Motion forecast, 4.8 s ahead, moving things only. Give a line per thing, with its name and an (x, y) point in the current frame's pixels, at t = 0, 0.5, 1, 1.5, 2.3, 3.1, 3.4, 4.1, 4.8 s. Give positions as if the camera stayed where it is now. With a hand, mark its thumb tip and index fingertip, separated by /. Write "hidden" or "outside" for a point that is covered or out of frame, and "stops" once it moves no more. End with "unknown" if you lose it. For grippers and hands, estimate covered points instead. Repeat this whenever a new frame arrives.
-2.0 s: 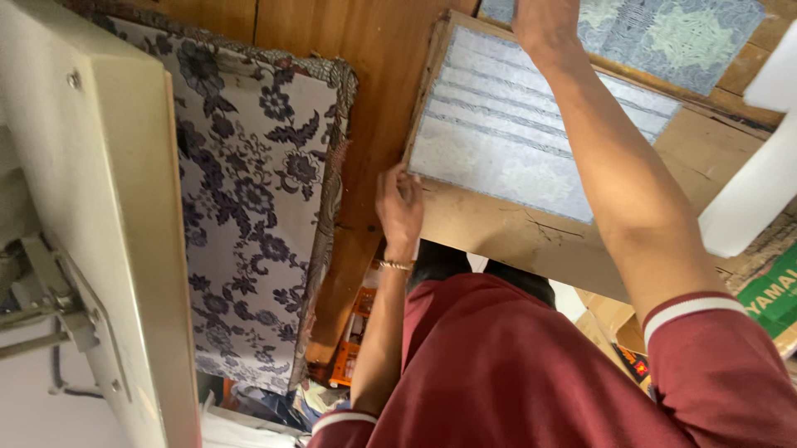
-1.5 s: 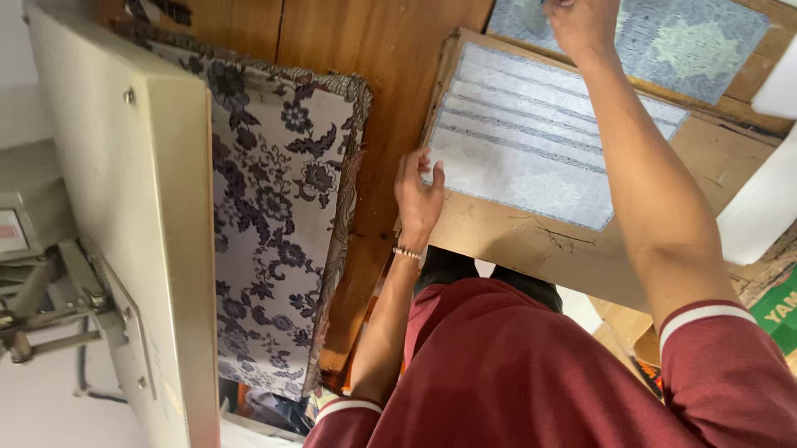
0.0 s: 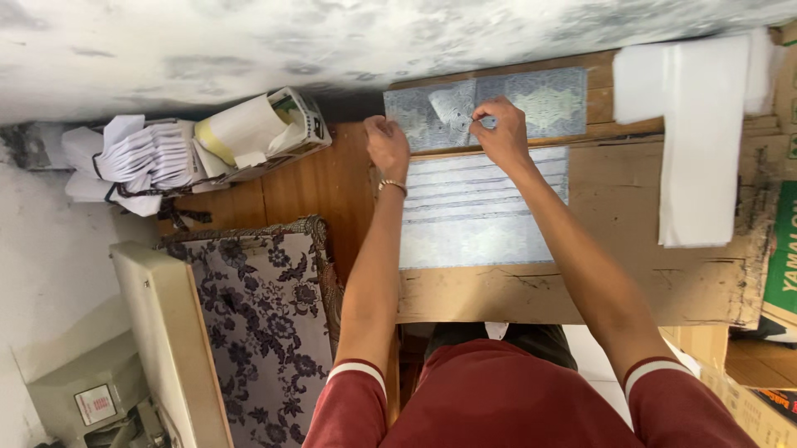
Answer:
blue patterned fabric strip: (504, 105) (596, 111) outside (506, 341) (462, 272) (463, 269) (482, 271) stops
white interfacing strip: (700, 143) (700, 143) (700, 143) (700, 143) (700, 143) (700, 143) (700, 143) (673, 211) (705, 239)
left hand: (397, 117)/(393, 120) (561, 107)/(544, 88) (785, 346)/outside (424, 325)/(418, 312) (401, 263)/(396, 257) (392, 257)/(385, 260) (398, 269)/(381, 266) (526, 304)/(508, 290) (717, 224)/(694, 218)
right hand: (475, 125)/(476, 119) (554, 129)/(564, 109) (675, 278)/(669, 245) (585, 329)/(593, 321) (547, 254)/(551, 249) (542, 248)/(550, 245) (587, 232)/(601, 217) (678, 207)/(682, 204) (702, 273)/(718, 270)

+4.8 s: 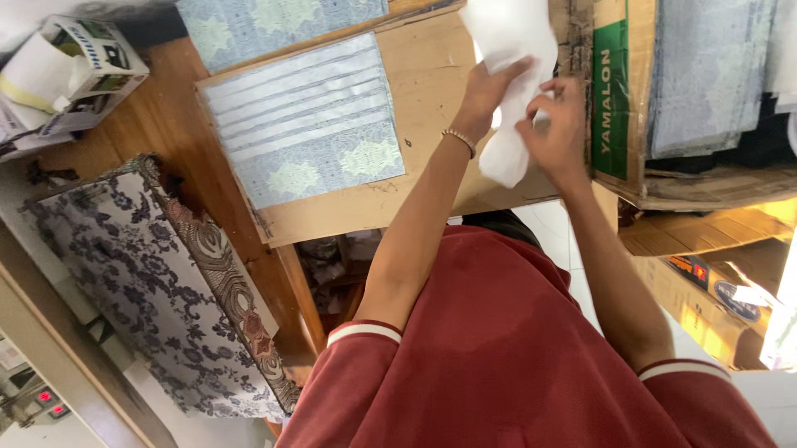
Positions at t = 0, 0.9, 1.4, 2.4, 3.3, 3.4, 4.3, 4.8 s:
white interfacing strip: (513, 81) (313, 197) (344, 173) (354, 164) (358, 170) stops
blue patterned fabric strip: (281, 24) (281, 24) (281, 24) (281, 24) (281, 24) (281, 24) (232, 3) outside
left hand: (529, 60)/(523, 61) (258, 199)/(256, 195) (278, 194)/(268, 185) (271, 193)/(260, 189) (248, 217)/(244, 213) (247, 219)/(243, 216) (208, 113)/(198, 108) (226, 27)/(230, 27)
right hand: (524, 122)/(534, 114) (375, 188)/(375, 178) (401, 151)/(399, 134) (420, 148)/(423, 122) (247, 51)/(234, 32) (238, 40)/(224, 22) (235, 29)/(231, 25) (249, 26)/(247, 22)

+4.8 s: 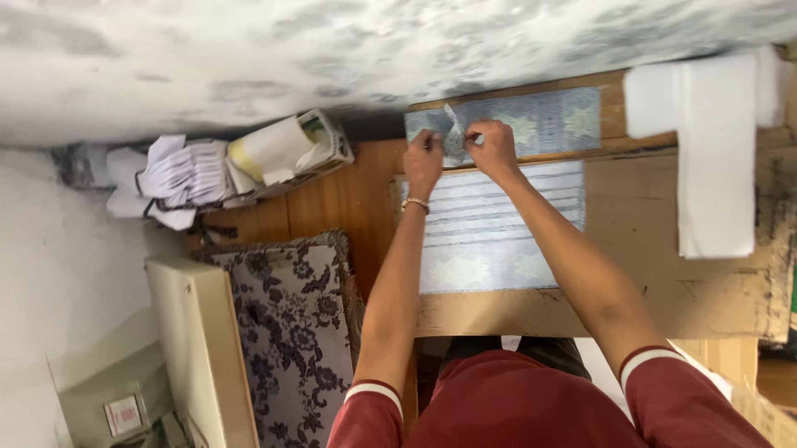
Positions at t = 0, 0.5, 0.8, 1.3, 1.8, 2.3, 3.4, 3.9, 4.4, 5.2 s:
blue patterned fabric strip: (517, 124) (546, 132) (626, 152) (572, 289) (488, 320) (490, 288) (480, 283) (472, 279) (451, 289) (451, 289)
white interfacing strip: (717, 156) (717, 156) (717, 156) (717, 156) (717, 156) (717, 156) (717, 156) (717, 156) (717, 156) (689, 222)
left hand: (435, 137)/(434, 137) (548, 138)/(515, 126) (640, 167)/(640, 153) (580, 320)/(559, 309) (413, 321)/(412, 316) (409, 286)/(407, 284) (402, 290)/(390, 283) (399, 290)/(384, 284) (532, 322)/(515, 307) (627, 321)/(612, 299)
right hand: (468, 141)/(469, 138) (539, 156)/(542, 144) (624, 177)/(658, 126) (624, 331)/(620, 312) (558, 320)/(561, 307) (564, 284)/(567, 283) (553, 277)/(561, 273) (557, 273)/(564, 273) (696, 260)/(711, 238) (693, 259)/(699, 245)

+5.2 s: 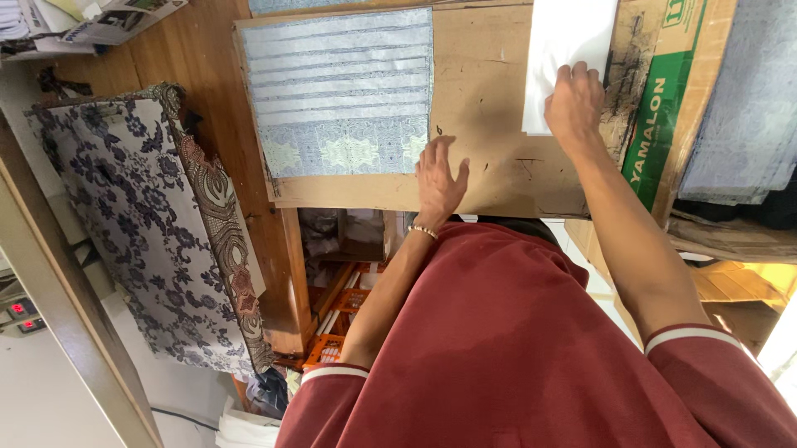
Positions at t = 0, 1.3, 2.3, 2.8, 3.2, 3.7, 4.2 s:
white interfacing strip: (567, 52) (564, 67) (384, 158) (369, 159) (379, 153) (385, 151) (394, 149)
left hand: (464, 161)/(450, 138) (473, 153)/(458, 136) (325, 144)/(320, 122) (292, 167)/(283, 162) (291, 161)/(277, 154) stops
right hand: (558, 96)/(565, 78) (590, 88)/(592, 85) (426, 199)/(415, 186) (413, 158)/(415, 144) (422, 146)/(430, 124) (439, 140)/(446, 116) (441, 138)/(448, 115)

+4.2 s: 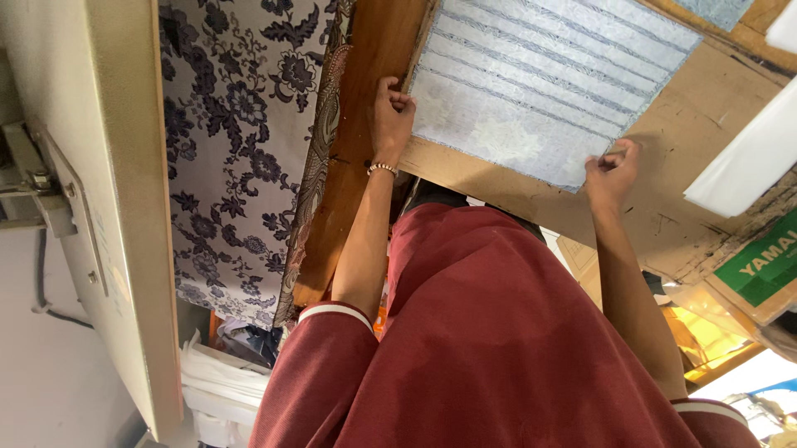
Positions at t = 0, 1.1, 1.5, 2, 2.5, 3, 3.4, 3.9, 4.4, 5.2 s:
blue patterned fabric strip: (716, 11) (716, 11) outside outside outside outside outside (703, 288) (479, 228) (494, 177)
left hand: (412, 101)/(397, 81) (380, 114)/(366, 104) (396, 77)/(382, 59) outside outside outside outside outside (392, 195)/(397, 190) (412, 135)/(403, 139)
right hand: (590, 161)/(615, 144) outside outside outside outside outside outside (620, 295)/(644, 265) (553, 251)/(559, 248) (569, 203)/(571, 204)

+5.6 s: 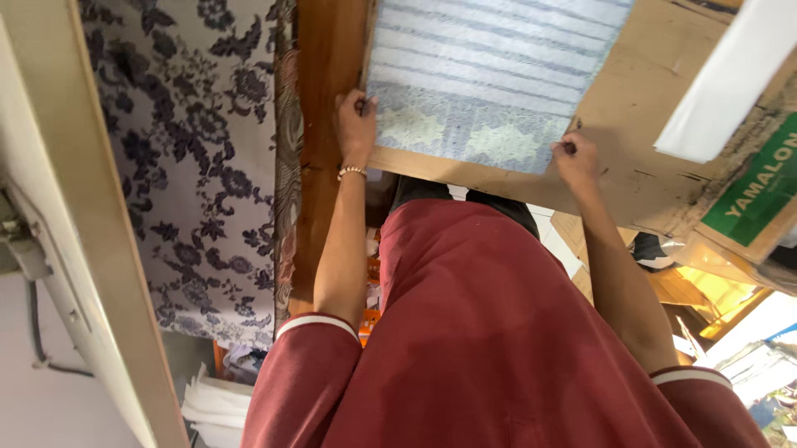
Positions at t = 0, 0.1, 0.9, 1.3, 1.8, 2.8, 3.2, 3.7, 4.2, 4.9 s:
blue patterned fabric strip: (464, 128) (465, 130) (486, 134) (486, 134) (486, 134) (486, 134) hidden hidden hidden hidden
white interfacing strip: (725, 77) (725, 77) (750, 84) (742, 94) outside (451, 147) (468, 132) stops
left hand: (376, 100)/(365, 105) (374, 98)/(363, 103) (547, 158)/(536, 145) (620, 149)/(611, 135) outside/(793, 111) (387, 131)/(373, 115) (386, 122)/(375, 112) (381, 121)/(370, 109) (377, 119)/(365, 109) (364, 111)/(350, 103)
right hand: (553, 145)/(559, 145) (555, 143)/(561, 143) (710, 117)/(717, 115) (733, 114)/(732, 112) (737, 209)/(759, 207) (531, 173)/(533, 161) (545, 152)/(555, 135) (543, 157)/(566, 135) (544, 162)/(567, 141) (554, 129)/(571, 110)

